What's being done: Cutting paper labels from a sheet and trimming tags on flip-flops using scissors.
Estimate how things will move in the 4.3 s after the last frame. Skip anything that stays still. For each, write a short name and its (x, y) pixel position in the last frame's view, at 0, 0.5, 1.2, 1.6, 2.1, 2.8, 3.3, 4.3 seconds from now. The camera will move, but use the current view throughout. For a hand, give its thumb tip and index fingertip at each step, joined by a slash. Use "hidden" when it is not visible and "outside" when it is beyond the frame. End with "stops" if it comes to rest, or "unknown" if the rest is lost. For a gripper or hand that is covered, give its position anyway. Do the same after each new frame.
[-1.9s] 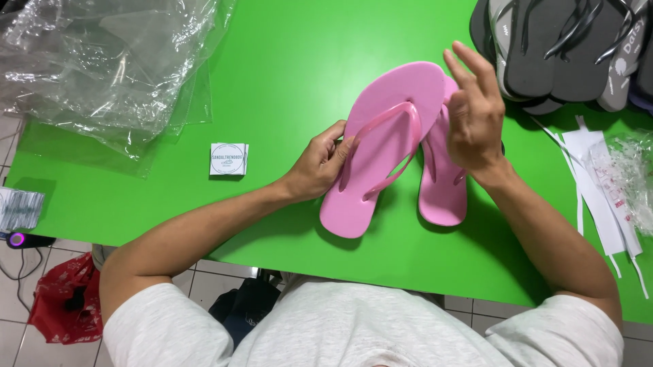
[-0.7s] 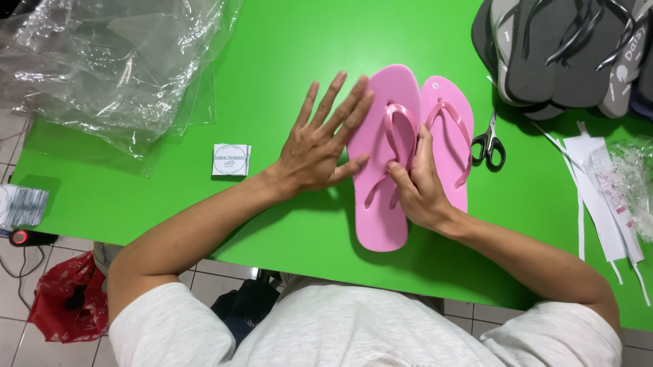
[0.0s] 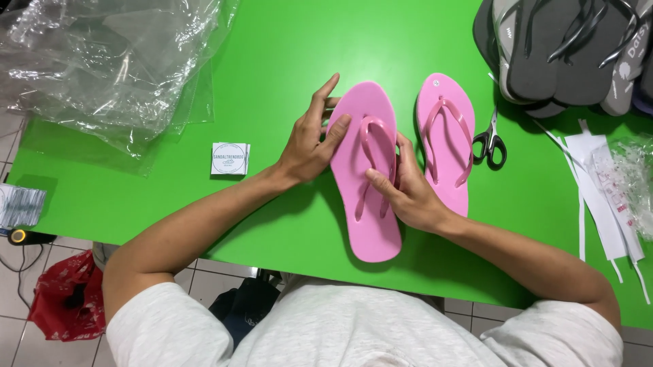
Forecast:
pink flip-flop without sticker: (365, 168) (385, 125) (346, 84) (383, 108) (400, 121) (400, 98) (383, 85) (391, 129)
left hand: (344, 119)/(337, 75) (373, 176)/(368, 116) (348, 123)/(340, 107) (358, 136)/(369, 114) (367, 151)/(381, 113) (340, 136)/(342, 97) (328, 112)/(326, 92) (344, 156)/(350, 136)
right hand: (377, 176)/(387, 124) (372, 163)/(402, 103) (362, 178)/(384, 120) (376, 172)/(373, 156) (420, 141)/(455, 96) (462, 114)/(495, 38) (466, 79)/(481, 61) (337, 192)/(355, 132)

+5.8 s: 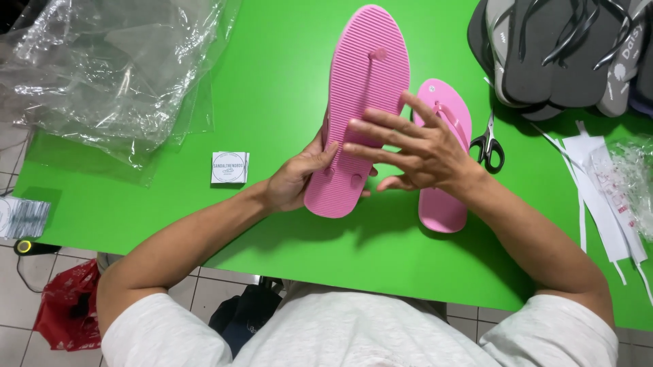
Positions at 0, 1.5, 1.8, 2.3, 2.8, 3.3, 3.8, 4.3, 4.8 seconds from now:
pink flip-flop without sticker: (359, 112) (321, 152) (324, 152) (320, 144) stops
pink flip-flop with size sticker: (443, 153) (429, 139) (425, 148) (395, 149) (381, 119) (376, 115) (375, 113) (388, 122) (396, 130)
left hand: (334, 145)/(357, 115) (349, 164)/(320, 130) (348, 172)/(334, 123) (388, 183)/(393, 132) (364, 135)/(374, 111) (359, 137)/(365, 115) (348, 126)/(372, 122) (362, 141)/(375, 114) (383, 156)/(389, 137)
right hand: (375, 189)/(342, 146) (432, 102)/(423, 92) (431, 100)/(417, 94) (420, 104)/(407, 93) (382, 177)/(408, 112) (364, 204)/(370, 149) (355, 225)/(344, 225) (403, 187)/(376, 147) (439, 127)/(451, 63)

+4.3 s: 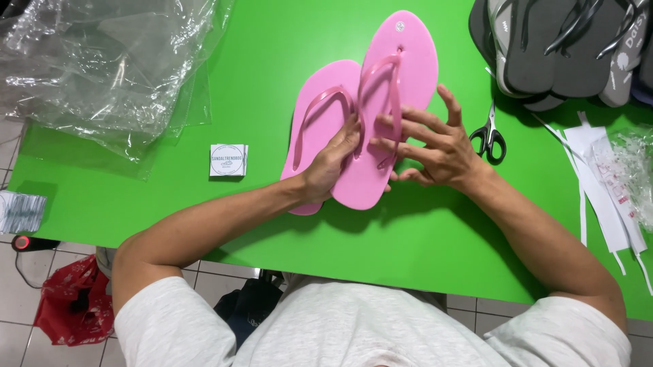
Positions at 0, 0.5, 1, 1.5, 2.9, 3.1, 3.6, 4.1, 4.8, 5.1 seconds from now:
pink flip-flop without sticker: (319, 135) (319, 135) (319, 135) (319, 135) (295, 165) (287, 156) stops
pink flip-flop with size sticker: (388, 112) (396, 120) (403, 130) (393, 156) (429, 128) (413, 125) (396, 145) (386, 118) (375, 103) (392, 108)
left hand: (362, 132)/(375, 104) (383, 148)/(389, 128) (391, 162)/(378, 124) (401, 190)/(410, 138) (379, 155)/(349, 120) (397, 165)/(398, 104) (381, 149)/(399, 119) (367, 123)/(368, 131) (324, 98)/(368, 94) (332, 104)/(381, 97)
right hand: (403, 178)/(376, 139) (441, 117)/(453, 51) (431, 108)/(458, 61) (423, 134)/(442, 87) (462, 108)/(464, 60) (444, 121)/(489, 63) (427, 102)/(423, 85) (351, 218)/(358, 168) (354, 196)/(340, 193) (352, 195)/(334, 190)

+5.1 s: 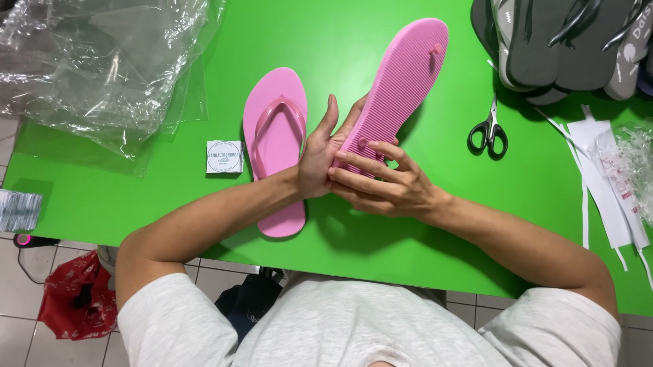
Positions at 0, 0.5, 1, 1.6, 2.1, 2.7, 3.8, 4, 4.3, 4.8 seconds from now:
pink flip-flop with size sticker: (391, 102) (404, 115) (403, 109) (417, 105) (401, 121) (396, 99) (341, 82) (340, 84) (342, 82) (336, 81)
black-handled scissors: (491, 128) (491, 128) (491, 128) (491, 128) (491, 128) (491, 128) (485, 120) (487, 120) (479, 122) (434, 166)
left hand: (330, 98)/(380, 91) (371, 124)/(398, 124) (363, 126)/(391, 109) (368, 131)/(397, 108) (369, 131)/(397, 116) (356, 121)/(351, 91) (377, 139)/(358, 114) (379, 139)/(358, 115) (378, 136)/(361, 119) (373, 125)/(357, 101)
right hand: (350, 191)/(332, 186) (378, 153)/(363, 112) (470, 46)/(460, 19) (472, 56)/(472, 45) (401, 126)/(436, 47) (333, 193)/(347, 135) (488, 141)/(497, 116) (478, 142)/(497, 123) (480, 139)/(483, 110) (431, 171)/(439, 138)

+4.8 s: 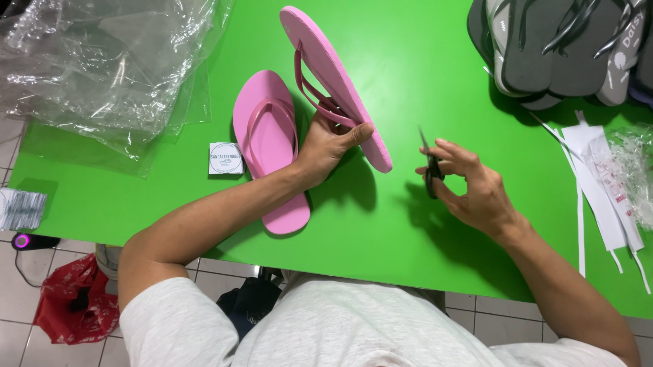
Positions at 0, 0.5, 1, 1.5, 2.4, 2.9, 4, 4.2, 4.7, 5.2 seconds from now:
pink flip-flop with size sticker: (337, 86) (331, 84) (330, 84) (328, 87) (330, 87) (333, 95) (337, 99) (339, 100) (338, 87) (349, 95)
black-handled scissors: (431, 165) (408, 182) (411, 181) (415, 181) (418, 183) (416, 182) (413, 181) (415, 181) (415, 176) (409, 170)
left hand: (372, 128)/(356, 104) (369, 128)/(350, 102) (373, 139)/(353, 103) (375, 144)/(357, 106) (379, 143)/(378, 116) (379, 155)/(381, 138) (383, 160)/(387, 142) (384, 162)/(386, 144) (375, 149)/(373, 114) (390, 149)/(385, 122)
right hand: (429, 173)/(436, 140) (409, 192)/(404, 172) (414, 192)/(407, 175) (410, 196)/(413, 175) (414, 194)/(415, 178) (411, 196)/(416, 176) (409, 191)/(409, 175) (411, 193)/(411, 175) (406, 188)/(415, 160) (403, 177)/(416, 162)

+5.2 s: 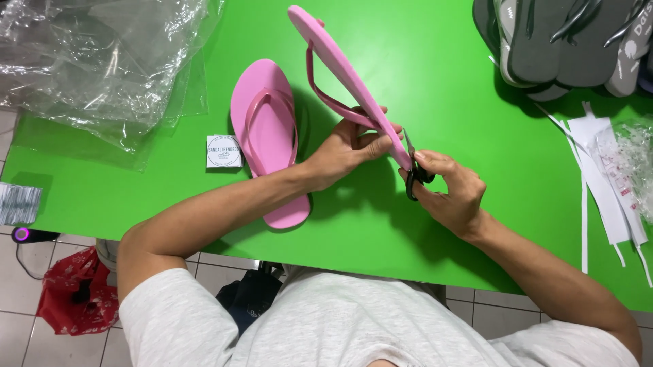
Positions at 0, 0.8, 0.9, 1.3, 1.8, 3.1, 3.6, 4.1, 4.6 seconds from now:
pink flip-flop with size sticker: (351, 86) (341, 77) (337, 71) (331, 70) (329, 69) (336, 73) (337, 75) stops
black-handled scissors: (413, 164) (404, 165) (410, 161) (407, 173) stops
left hand: (393, 142)/(388, 114) (394, 149)/(377, 104) (391, 142)/(376, 99) (382, 130)/(370, 90) (384, 142)/(371, 97) (389, 156)/(375, 106) (391, 159)/(376, 107) stops
right hand: (406, 171)/(420, 156) (400, 175)/(406, 141) (407, 175)/(410, 145) (412, 187)/(406, 164) (411, 190)/(405, 169) (409, 187)/(402, 169) stops

